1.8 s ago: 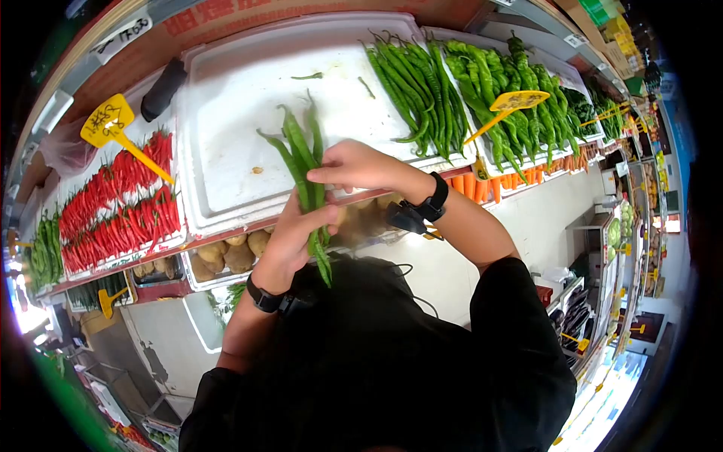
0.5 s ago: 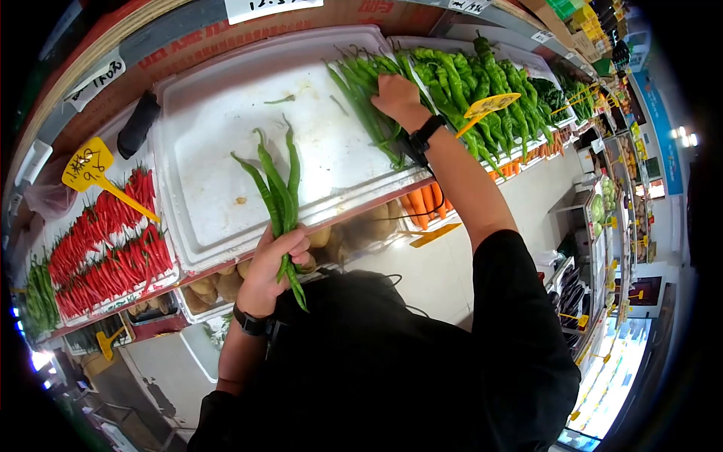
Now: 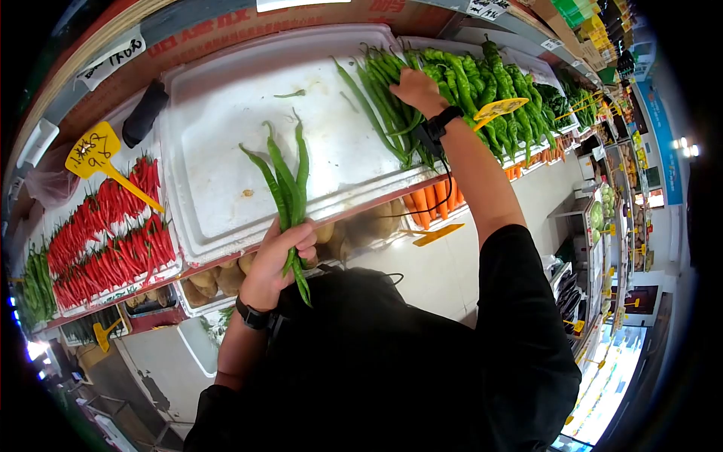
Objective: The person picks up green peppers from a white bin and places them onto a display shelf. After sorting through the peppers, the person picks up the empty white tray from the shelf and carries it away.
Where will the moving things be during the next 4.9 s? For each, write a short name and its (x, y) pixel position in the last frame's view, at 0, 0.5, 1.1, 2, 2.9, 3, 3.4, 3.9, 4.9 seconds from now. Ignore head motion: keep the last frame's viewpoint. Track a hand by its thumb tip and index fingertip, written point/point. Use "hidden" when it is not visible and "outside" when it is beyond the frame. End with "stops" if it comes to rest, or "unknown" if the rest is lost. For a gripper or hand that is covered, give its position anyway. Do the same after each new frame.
bunch of long green peppers: (289, 201) (288, 200) (285, 203) (306, 208) (374, 205) (358, 229) (268, 400) outside (206, 360)
handful of long green peppers: (386, 96) (387, 93) (387, 94) (389, 86) (366, 188) (355, 214) hidden hidden hidden
left hand: (307, 228)/(305, 215) (308, 229)/(306, 215) (308, 229)/(304, 217) (311, 227)/(307, 214) (351, 254)/(321, 217) (343, 273)/(308, 240) (319, 367)/(254, 362) (290, 451)/(264, 451) (234, 393)/(230, 391)
right hand: (391, 86)/(406, 77) (382, 85)/(393, 93) (377, 102)/(395, 97) (384, 96)/(385, 99) (341, 221)/(326, 214) (329, 250)/(314, 237) (274, 364)/(249, 340) (256, 432)/(238, 416) (231, 348)/(225, 340)

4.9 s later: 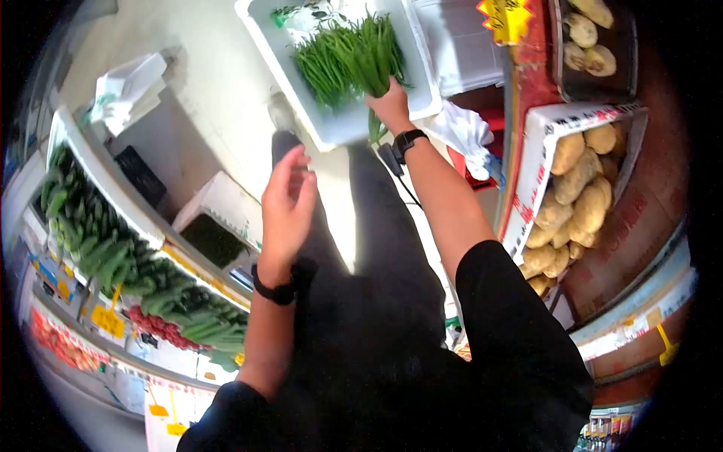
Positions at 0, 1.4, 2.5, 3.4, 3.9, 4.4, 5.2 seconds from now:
bunch of long green peppers: (375, 62) (367, 44) (483, 390) hidden hidden hidden hidden
bunch of long green peppers: (573, 359) (573, 359) (573, 359) (575, 361) (574, 335) (576, 339) (580, 349)
left hand: (310, 177)/(302, 150) (277, 106)/(280, 99) (514, 402)/(514, 390) (539, 395)/(539, 390) (566, 384)/(566, 380) (569, 382)/(568, 379) (572, 382)/(570, 379)
right hand: (367, 96)/(379, 79) (378, 72)/(384, 61) (471, 357)/(476, 354) (569, 374)/(567, 370) (573, 348)/(568, 349) (574, 349)/(570, 353) (582, 356)/(579, 353)

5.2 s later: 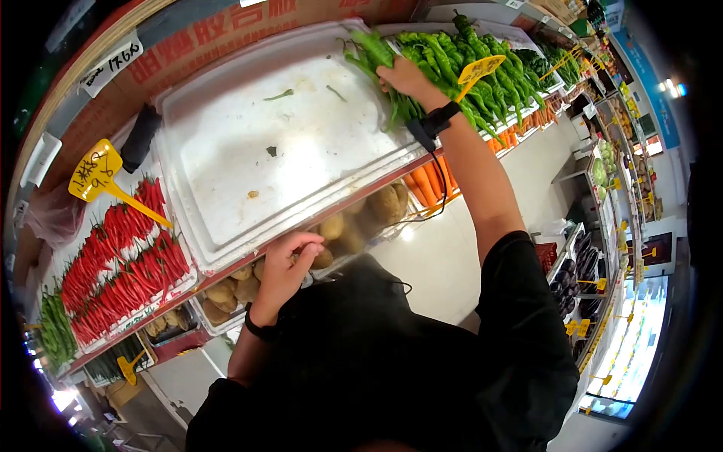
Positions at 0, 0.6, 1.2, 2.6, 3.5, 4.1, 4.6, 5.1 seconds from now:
bunch of long green peppers: (386, 70) (380, 70) (379, 64) (328, 177) (291, 204) (283, 202) (288, 213) (287, 214)
left hand: (315, 245)/(320, 240) (322, 248)/(326, 242) (327, 250)/(331, 242) (326, 184)/(325, 162) (306, 201)/(297, 179) (305, 200)/(294, 178) (319, 216)/(308, 194) (312, 214)/(304, 194)
right hand: (380, 74)/(389, 73) (388, 88)/(392, 81) (390, 77)/(394, 74) (330, 205)/(323, 171) (339, 261)/(336, 196) (337, 242)/(342, 213) (410, 91)/(418, 91) (394, 85)/(405, 79)

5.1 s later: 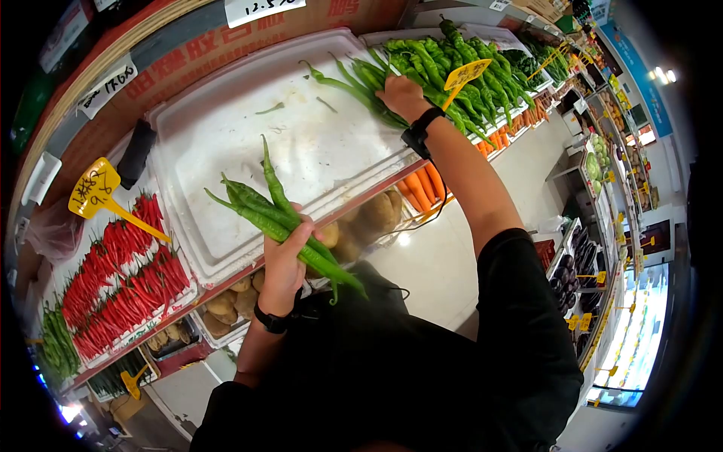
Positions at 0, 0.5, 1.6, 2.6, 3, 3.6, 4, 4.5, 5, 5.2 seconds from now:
bunch of long green peppers: (282, 226) (278, 227) (279, 223) (279, 224) (277, 223) (277, 224) (277, 225) (296, 225) (314, 259) (336, 276)
handful of long green peppers: (375, 90) (378, 90) (361, 86) (362, 82) (369, 83) (364, 78) (353, 65) (299, 189) (386, 223) (453, 240)
left hand: (306, 226)/(298, 206) (302, 226)/(294, 208) (302, 220)/(295, 203) (304, 222)/(295, 206) (301, 223)/(292, 206) (301, 222)/(293, 207) (289, 215)/(286, 201) (313, 216)/(312, 192) (335, 247)/(328, 238) (359, 263)/(353, 255)
right hand: (383, 94)/(394, 87) (391, 82)/(396, 78) (356, 99)/(370, 90) (363, 95)/(375, 87) (374, 97)/(385, 90) (368, 92)/(379, 81) (343, 61)/(342, 63) (322, 213)/(322, 202) (386, 245)/(378, 218) (432, 254)/(420, 229)

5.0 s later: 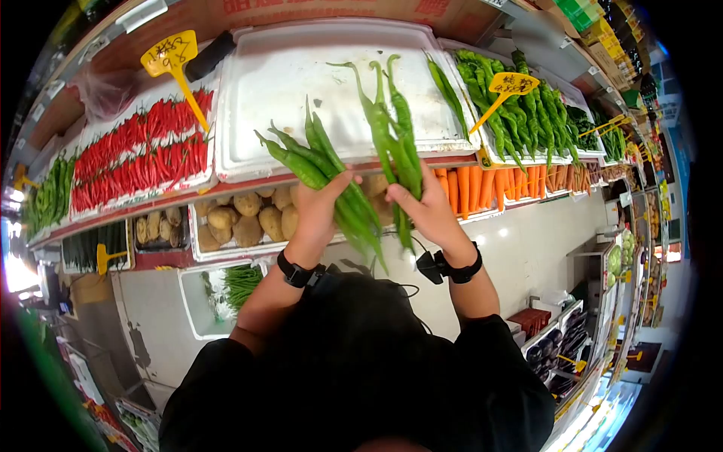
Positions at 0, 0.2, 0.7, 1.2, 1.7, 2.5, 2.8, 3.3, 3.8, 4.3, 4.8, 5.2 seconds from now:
bunch of long green peppers: (325, 179) (331, 196) (339, 270) (250, 348) (204, 383) (182, 333) (197, 312) (236, 311) (250, 309) (252, 301) stops
handful of long green peppers: (398, 147) (442, 178) (359, 270) hidden hidden hidden hidden hidden hidden hidden hidden hidden
left hand: (347, 174)/(345, 167) (363, 199)/(360, 190) (366, 292)/(356, 271) (257, 367)/(247, 351) (203, 401)/(194, 391) (170, 342)/(169, 331) (191, 314)/(188, 310) (228, 309)/(229, 312) (245, 308)/(246, 314) (243, 305)/(246, 311) (207, 348)/(211, 345) (225, 370)/(225, 367)
right hand: (393, 187)/(395, 165) (430, 213)/(428, 189) (373, 299)/(366, 279) (281, 376)/(258, 359) (214, 414)/(191, 389) (177, 358)/(167, 340) (195, 327)/(192, 319) (234, 316)/(234, 313) (251, 310)/(251, 308) (243, 303)/(246, 302) (242, 306)/(244, 305) (267, 324)/(267, 320)

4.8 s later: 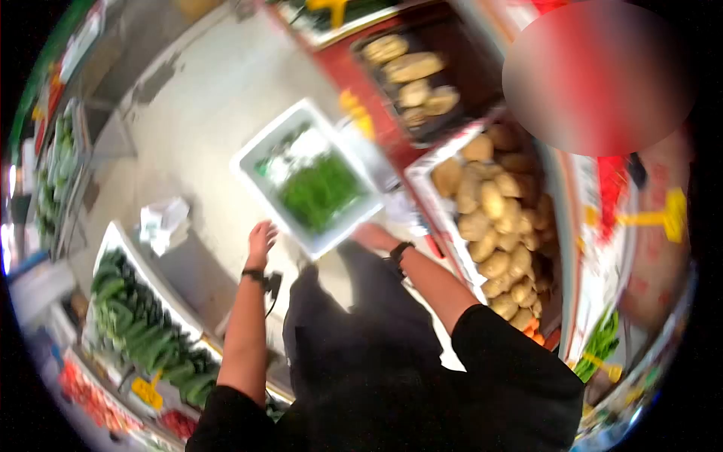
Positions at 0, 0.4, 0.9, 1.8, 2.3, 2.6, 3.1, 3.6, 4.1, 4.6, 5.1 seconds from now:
small bunch of long green peppers: (598, 328) (598, 328) (598, 328) (602, 325) (601, 318) (602, 320) (573, 347) (497, 359) (333, 280) (317, 205) (309, 196)
left hand: (265, 223)/(270, 221) (275, 283)/(276, 277) (359, 305)/(358, 306) (489, 367)/(489, 363) (513, 317)/(513, 313) (518, 299)/(517, 297) (569, 370)/(571, 356) (501, 377)/(502, 370) (336, 272)/(335, 269) (326, 208)/(325, 208) (320, 208)/(319, 207)
right hand: (355, 237)/(355, 236) (413, 322)/(413, 317) (470, 394)/(467, 389) (593, 342)/(595, 339) (592, 336)/(593, 333) (598, 330)/(595, 332) (559, 380)/(563, 373) (490, 390)/(496, 375) (444, 363)/(445, 353) (382, 308)/(382, 303) (380, 296)/(381, 294)

